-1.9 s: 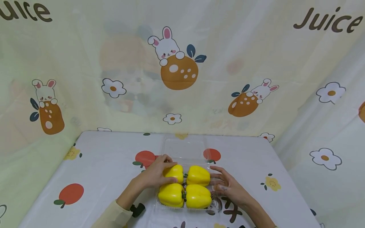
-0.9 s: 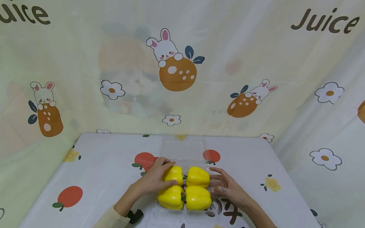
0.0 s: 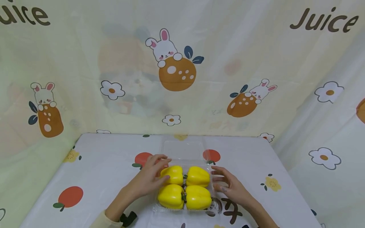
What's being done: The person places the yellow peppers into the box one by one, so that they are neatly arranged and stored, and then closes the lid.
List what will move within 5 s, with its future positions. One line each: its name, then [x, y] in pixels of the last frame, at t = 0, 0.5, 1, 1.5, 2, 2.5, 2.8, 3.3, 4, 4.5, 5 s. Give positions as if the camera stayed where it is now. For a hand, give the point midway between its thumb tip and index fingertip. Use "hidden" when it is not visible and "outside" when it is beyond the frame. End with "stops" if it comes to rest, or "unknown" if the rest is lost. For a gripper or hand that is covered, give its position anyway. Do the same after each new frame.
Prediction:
left hand: [178, 167] [170, 162] [163, 150] [163, 149] [167, 149] [167, 150] [168, 150] [168, 149] [168, 148] [168, 148] [167, 151]

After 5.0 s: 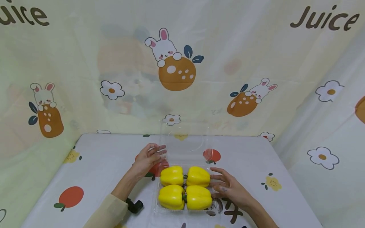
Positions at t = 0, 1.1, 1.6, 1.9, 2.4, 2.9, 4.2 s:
clear plastic clamshell box: [185, 174] [185, 177] [185, 181] [185, 184] [185, 185] [186, 186] [185, 188]
left hand: [167, 150] [167, 155] [166, 159] [165, 164] [165, 166] [165, 168] [163, 191]
right hand: [216, 173] [216, 174] [216, 174] [217, 175] [219, 170] [221, 173] [220, 183]

